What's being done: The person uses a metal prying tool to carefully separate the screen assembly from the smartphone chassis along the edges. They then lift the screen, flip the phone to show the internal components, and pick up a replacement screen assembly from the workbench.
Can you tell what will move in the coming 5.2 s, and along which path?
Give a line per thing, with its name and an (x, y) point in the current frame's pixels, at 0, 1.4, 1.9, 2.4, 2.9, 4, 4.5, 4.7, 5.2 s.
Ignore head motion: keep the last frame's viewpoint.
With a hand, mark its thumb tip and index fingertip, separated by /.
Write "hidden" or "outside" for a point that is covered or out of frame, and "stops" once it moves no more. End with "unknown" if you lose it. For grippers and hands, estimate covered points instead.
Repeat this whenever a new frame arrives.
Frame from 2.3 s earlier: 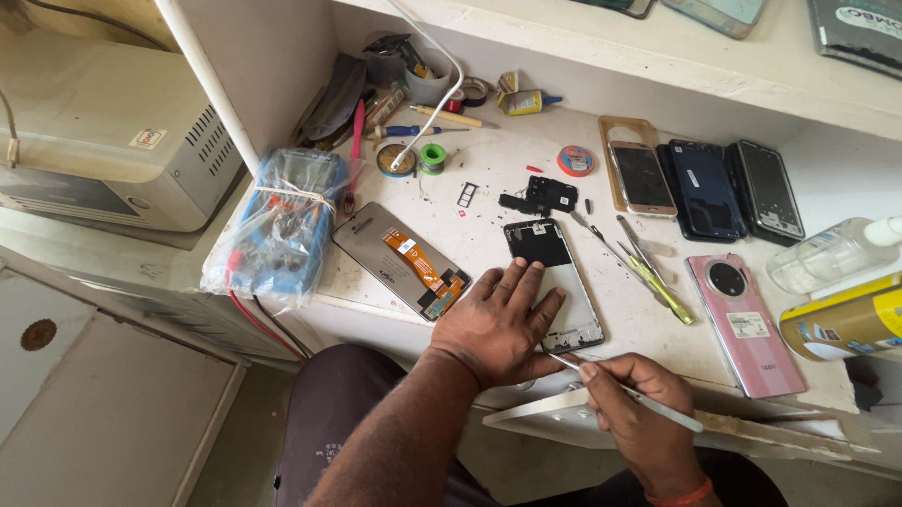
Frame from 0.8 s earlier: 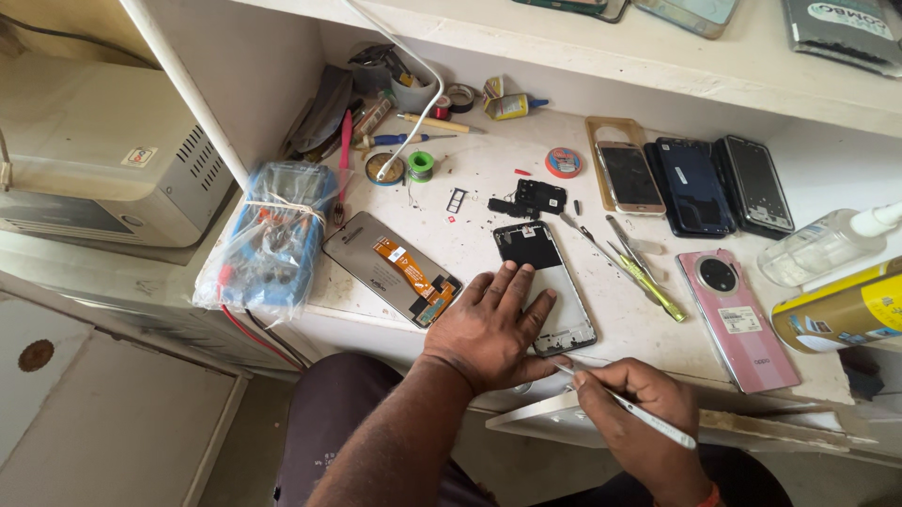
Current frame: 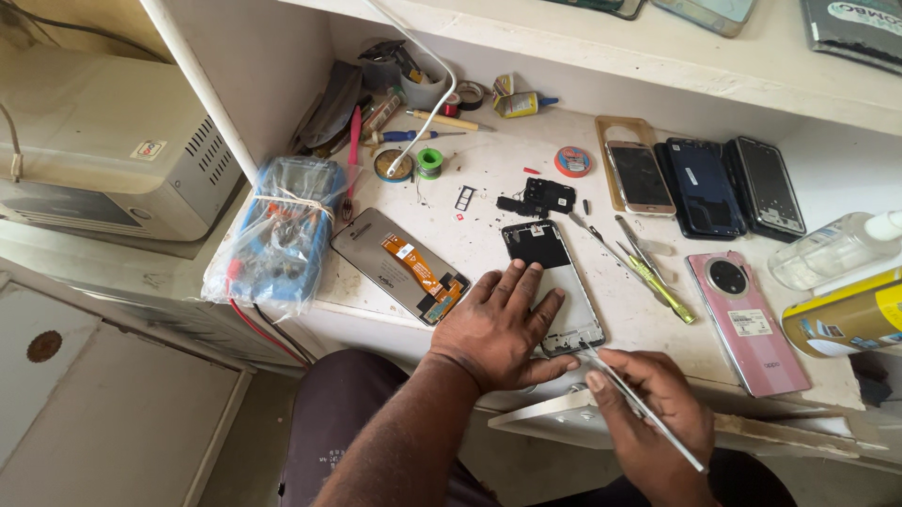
silver metal tweezers (prying tool): (643, 408) (652, 400) (658, 403) (654, 403) (639, 382) (613, 297) (599, 250) (612, 242) (574, 252)
right hand: (598, 381)/(604, 359) (616, 364)/(628, 355) (618, 362)/(630, 356) (614, 360)/(627, 354) (606, 346)/(619, 342) (583, 274)/(591, 270) (570, 236)/(578, 230) (571, 229)/(579, 226) (555, 232)/(563, 231)

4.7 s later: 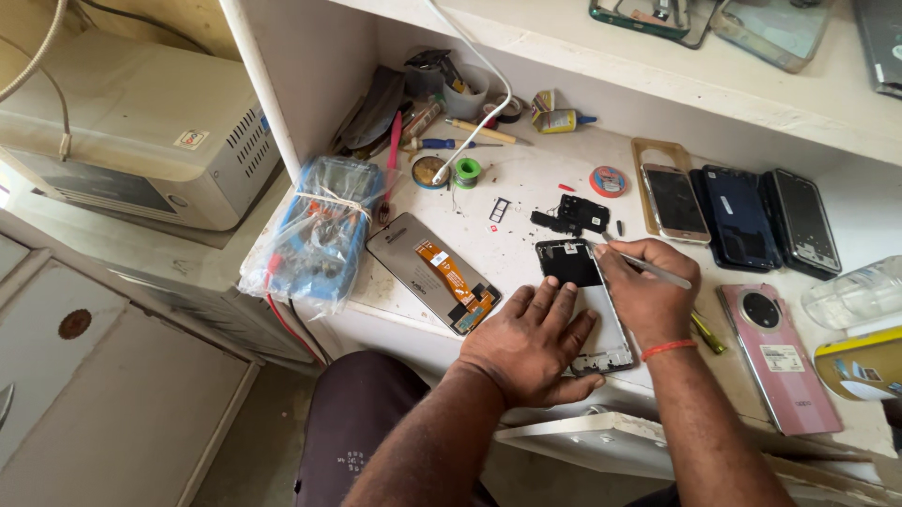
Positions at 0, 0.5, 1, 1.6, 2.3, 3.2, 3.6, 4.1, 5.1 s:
silver metal tweezers (prying tool): (640, 265) (601, 272) (603, 279) (608, 277) (604, 277) (614, 275) (621, 281) (679, 403) (708, 413)
right hand: (599, 248)/(607, 246) (584, 251)/(592, 250) (585, 257)/(589, 253) (578, 255)/(581, 252) (578, 256)/(582, 253) (590, 251)/(595, 249) (600, 259)/(606, 257) (640, 368)/(648, 362) (667, 371)/(663, 334)

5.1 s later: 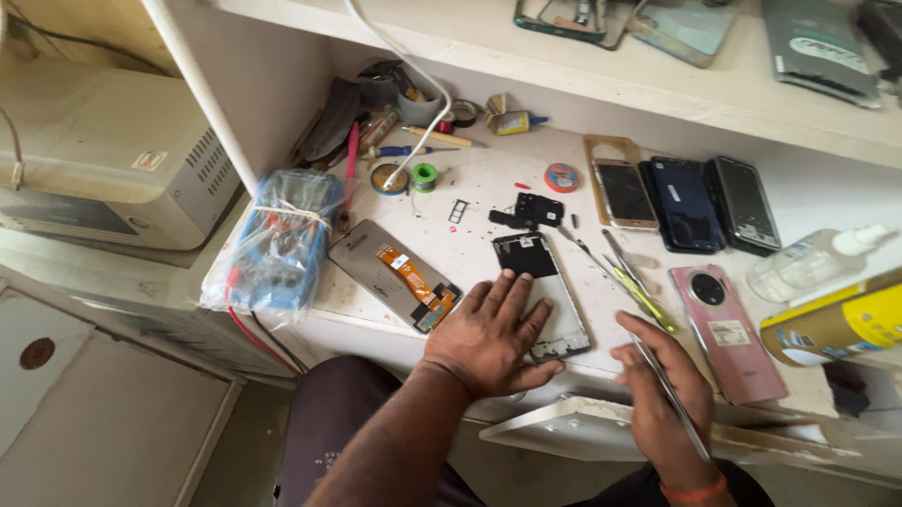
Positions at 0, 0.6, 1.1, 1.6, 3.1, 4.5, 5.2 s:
opened smartphone chassis: (543, 296) (538, 289) (538, 289) (535, 293) (549, 278) (618, 286) (563, 302)
silver metal tweezers (prying tool): (668, 390) (665, 327) (681, 352) (601, 337) (581, 354) (694, 346) (646, 349)
left hand: (557, 368)/(543, 299) (573, 273)/(563, 255) (561, 300)/(566, 326) (497, 303)/(492, 286) (452, 315)/(475, 305) (516, 285)/(511, 268) (527, 274)/(533, 290)
right hand: (628, 353)/(623, 318) (652, 287)/(608, 296) (658, 303)/(608, 312) (570, 311)/(574, 304) (582, 318)/(563, 290) (648, 296)/(648, 280) (590, 312)/(591, 295)

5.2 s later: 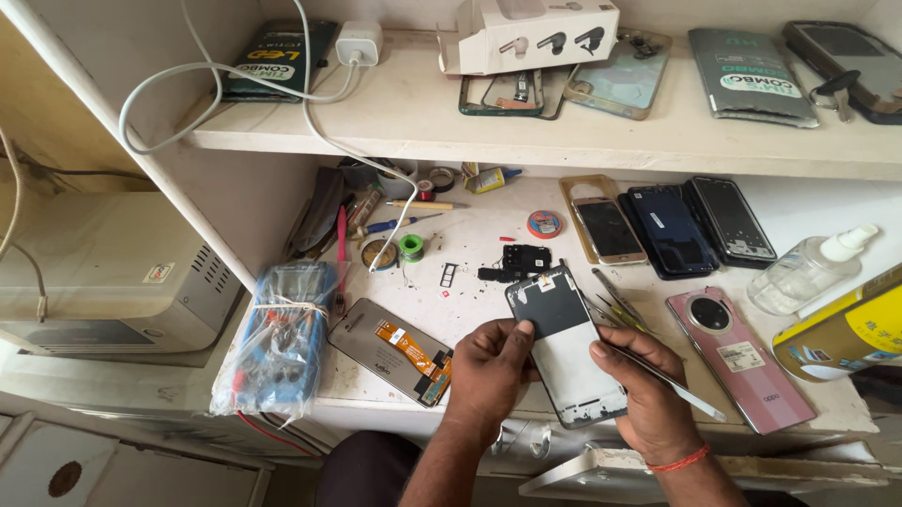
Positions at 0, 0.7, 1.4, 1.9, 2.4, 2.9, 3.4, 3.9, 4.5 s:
opened smartphone chassis: (569, 346) (573, 359) (579, 356) (573, 358) (562, 372) (563, 373) (574, 353) stops
left hand: (529, 324)/(538, 339) (500, 311)/(515, 336) (553, 365)/(541, 313) (534, 346)/(526, 311) (521, 334)/(517, 316) (522, 338)/(518, 324) (523, 334)/(520, 316) (542, 353)/(534, 332) (521, 328)/(532, 335)
right hand: (600, 351)/(598, 333) (605, 361)/(600, 345) (618, 356)/(611, 340) (611, 360)/(602, 343) (597, 370)/(589, 350) (598, 371)/(593, 353) (611, 353)/(601, 335) stops

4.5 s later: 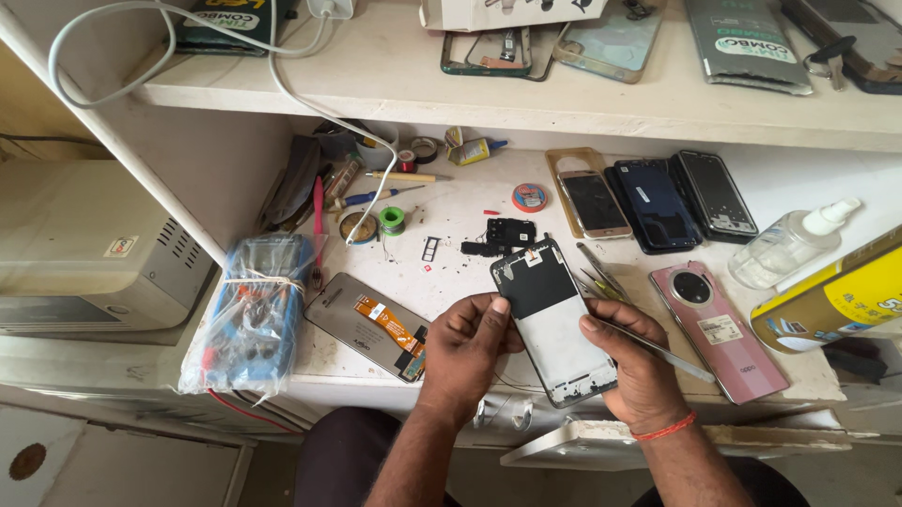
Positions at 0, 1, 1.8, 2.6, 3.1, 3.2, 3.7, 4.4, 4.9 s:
opened smartphone chassis: (555, 323) (591, 289) (587, 282) (584, 282) (590, 280) (592, 277) (580, 278) (571, 288) (560, 294)
silver metal tweezers (prying tool): (654, 349) (676, 346) (675, 344) (669, 345) (669, 346) (669, 345) (667, 340) (665, 338) (659, 342)
left hand: (504, 303)/(516, 310) (504, 316)/(471, 272) (555, 359)/(546, 351) (539, 354)/(539, 346) (541, 345)/(543, 342) (539, 340)/(543, 335) (538, 338)/(540, 333) (508, 309)/(530, 324) (516, 313)/(530, 328)
right hand: (589, 325)/(582, 307) (630, 303)/(615, 288) (623, 303)/(604, 280) (606, 308)/(595, 286) (610, 308)/(601, 288) (610, 308)/(600, 288) (604, 302)/(593, 283) (605, 306)/(586, 292) (590, 315)/(575, 296)

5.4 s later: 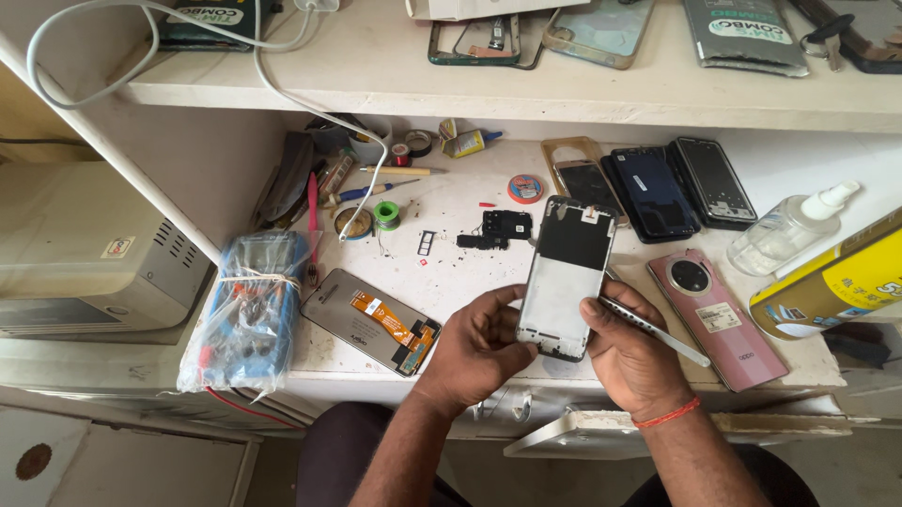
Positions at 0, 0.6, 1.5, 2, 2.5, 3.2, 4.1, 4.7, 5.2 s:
opened smartphone chassis: (567, 277) (516, 278) (464, 280) (466, 281) (468, 280) (471, 281) (473, 284) (496, 284) (478, 283)
silver metal tweezers (prying tool): (658, 332) (591, 357) (593, 345) (583, 346) (580, 346) (576, 346) (579, 336) (579, 330) (599, 318)
left hand: (533, 353)/(532, 294) (541, 318)/(508, 272) (436, 293)/(489, 266) (441, 295)/(492, 268) (443, 298)/(495, 271) (451, 301)/(497, 270) (481, 336)/(498, 273) (523, 356)/(521, 293) (505, 339)/(504, 279)
right hand: (593, 304)/(579, 283) (535, 342)/(529, 299) (547, 347)/(551, 334) (551, 352)/(541, 340) (548, 353)/(539, 339) (546, 359)/(536, 340) (551, 345)/(539, 319) (558, 338)/(542, 312) (584, 318)/(562, 290)

